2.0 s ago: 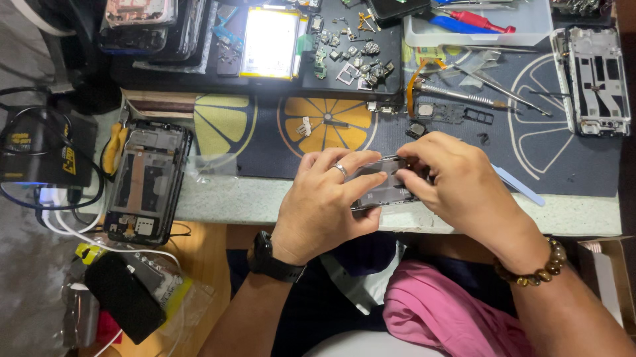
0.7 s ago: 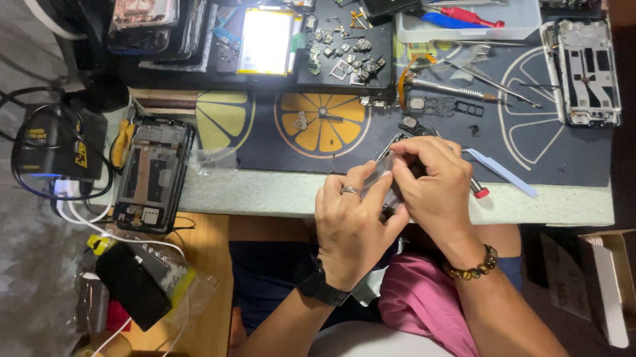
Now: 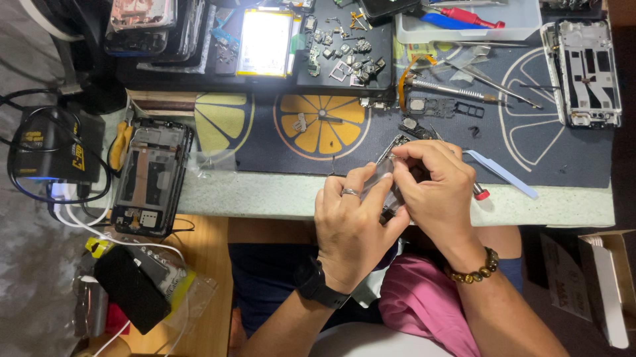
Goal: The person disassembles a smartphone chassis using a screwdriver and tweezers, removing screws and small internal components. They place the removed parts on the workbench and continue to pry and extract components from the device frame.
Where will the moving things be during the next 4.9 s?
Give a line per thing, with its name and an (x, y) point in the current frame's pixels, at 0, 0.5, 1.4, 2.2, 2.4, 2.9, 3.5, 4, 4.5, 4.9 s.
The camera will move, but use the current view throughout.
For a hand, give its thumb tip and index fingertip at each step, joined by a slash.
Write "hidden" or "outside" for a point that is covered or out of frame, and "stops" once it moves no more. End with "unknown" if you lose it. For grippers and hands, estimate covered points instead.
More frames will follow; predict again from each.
silver smartphone chassis: (382, 180) (382, 178) (374, 158) (360, 155) stops
small dark phone component with flex cable: hidden hidden (423, 130) (408, 149) (406, 151) (404, 155) stops
left hand: (405, 207)/(388, 175) (403, 207)/(389, 175) (373, 183)/(371, 142) (401, 163)/(403, 148) (393, 156)/(400, 154) (397, 160)/(402, 154) (401, 165)/(406, 156) (399, 166)/(400, 158) stops
right hand: (399, 160)/(400, 154) (403, 160)/(404, 151) (431, 138)/(435, 127) (418, 151)/(418, 138) (419, 152)/(415, 140) (416, 155)/(413, 141) (420, 153)/(421, 144) (464, 121)/(446, 119) (445, 203)/(441, 188) (438, 197)/(443, 189)

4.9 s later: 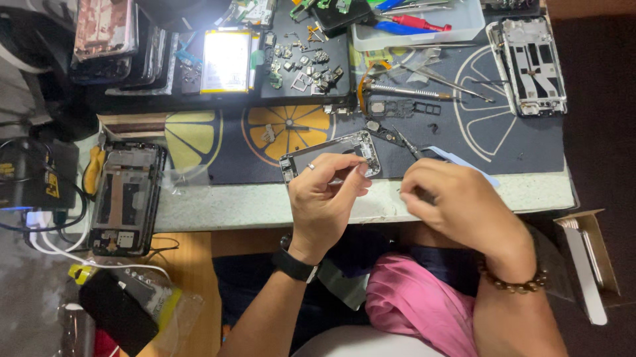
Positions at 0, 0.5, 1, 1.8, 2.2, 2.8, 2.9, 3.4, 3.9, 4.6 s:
small dark phone component with flex cable: (367, 163) (368, 164) (372, 168) (373, 167) (375, 171) (372, 169) (373, 166) (341, 62) (323, 37) hidden
left hand: (361, 170)/(363, 161) (362, 172)/(364, 165) (366, 175)/(367, 171) (366, 175)/(368, 165) (367, 182)/(367, 164) (367, 182)/(364, 162) (368, 184)/(359, 162) (377, 184)/(367, 191) (385, 191)/(369, 191) (362, 188)/(355, 188)
right hand: (404, 196)/(408, 187) (534, 81)/(535, 79) (424, 152)/(425, 129) (382, 168)/(378, 157) (385, 166)/(388, 155) (383, 169)/(381, 159) (387, 164)/(384, 153) (352, 59)/(353, 50) (333, 39)/(339, 31) (375, 41)/(371, 33)

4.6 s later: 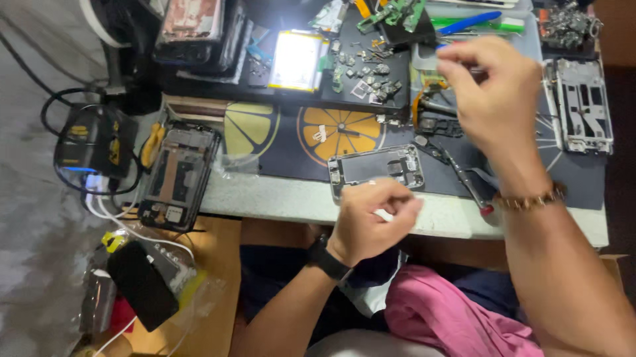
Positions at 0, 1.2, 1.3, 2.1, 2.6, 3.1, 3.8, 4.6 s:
silver smartphone chassis: (376, 173) (386, 187) (387, 187) (391, 194) (398, 193) (400, 191) (398, 191) (395, 191)
silver precision screwdriver with red cap: (464, 180) (475, 195) (487, 194) (491, 194) (471, 169) (452, 159) (422, 158) hidden
left hand: (417, 203)/(409, 203) (350, 211)/(369, 196) (353, 212)/(372, 198) (406, 224)/(409, 194) (401, 218)/(398, 186) (403, 215)/(399, 185) (402, 216)/(398, 187) (401, 216)/(395, 188)
right hand: (449, 72)/(446, 65) (484, 203)/(490, 196) (493, 203)/(500, 195) (481, 192)/(518, 165) (455, 176)/(493, 131) (437, 167)/(470, 126) (420, 155)/(446, 149) (420, 159)/(426, 149)

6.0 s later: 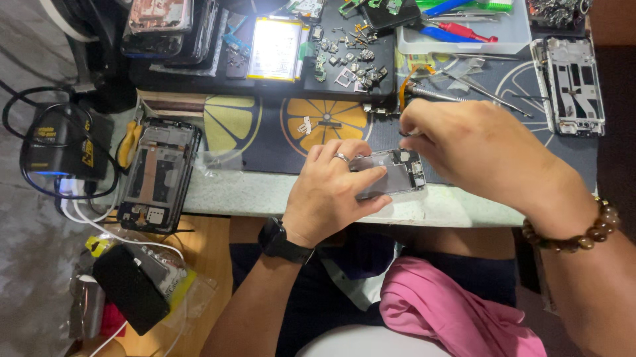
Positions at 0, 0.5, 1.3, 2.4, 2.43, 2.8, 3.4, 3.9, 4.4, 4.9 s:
silver precision screwdriver with red cap: (407, 135) (456, 152) (445, 180) (445, 187) (445, 187) (454, 180) (449, 182) (415, 181) (413, 180) (422, 183)
left hand: (385, 203)/(381, 175) (391, 200)/(379, 170) (382, 173)/(374, 171) (425, 108)/(433, 94) (425, 110)/(433, 94) (384, 193)/(383, 163) (375, 202)/(367, 176) (382, 210)/(369, 181) stops
right hand: (409, 145)/(411, 127) (451, 158)/(461, 149) (450, 186)/(462, 176) (442, 193)/(453, 182) (442, 193)/(453, 182) (453, 180)/(468, 174) (442, 180)/(455, 182) (415, 186)/(426, 183) (414, 186)/(425, 183) (413, 185)/(431, 182)

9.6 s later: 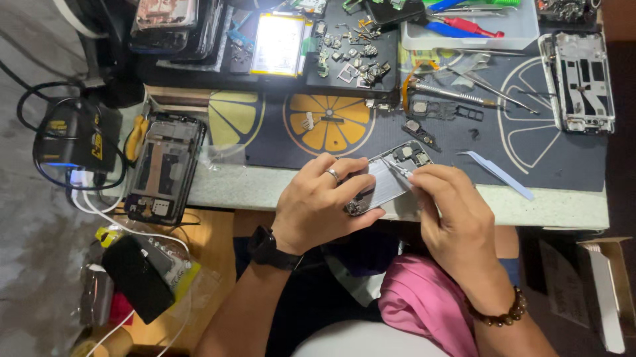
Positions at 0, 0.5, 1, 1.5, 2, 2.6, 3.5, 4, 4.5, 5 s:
silver precision screwdriver with red cap: (405, 174) (439, 179) (447, 174) (448, 176) (444, 173) (422, 186) (397, 184) (400, 186) (394, 188) (382, 189)
left hand: (377, 210)/(369, 182) (375, 173)/(372, 159) (375, 111)/(371, 111) (376, 48)/(364, 45) (380, 221)/(371, 177) (374, 205)/(360, 179) (384, 211)/(363, 181) (379, 213)/(358, 186) (377, 210)/(349, 188) (375, 205)/(349, 190)
right hand: (418, 187)/(418, 175) (440, 187)/(447, 180) (446, 179)/(457, 173) (447, 181)/(457, 173) (443, 178)/(453, 170) (424, 188)/(434, 184) (402, 192)/(408, 184) (403, 193)/(411, 187) (397, 195)/(406, 188) (389, 198)/(394, 191)

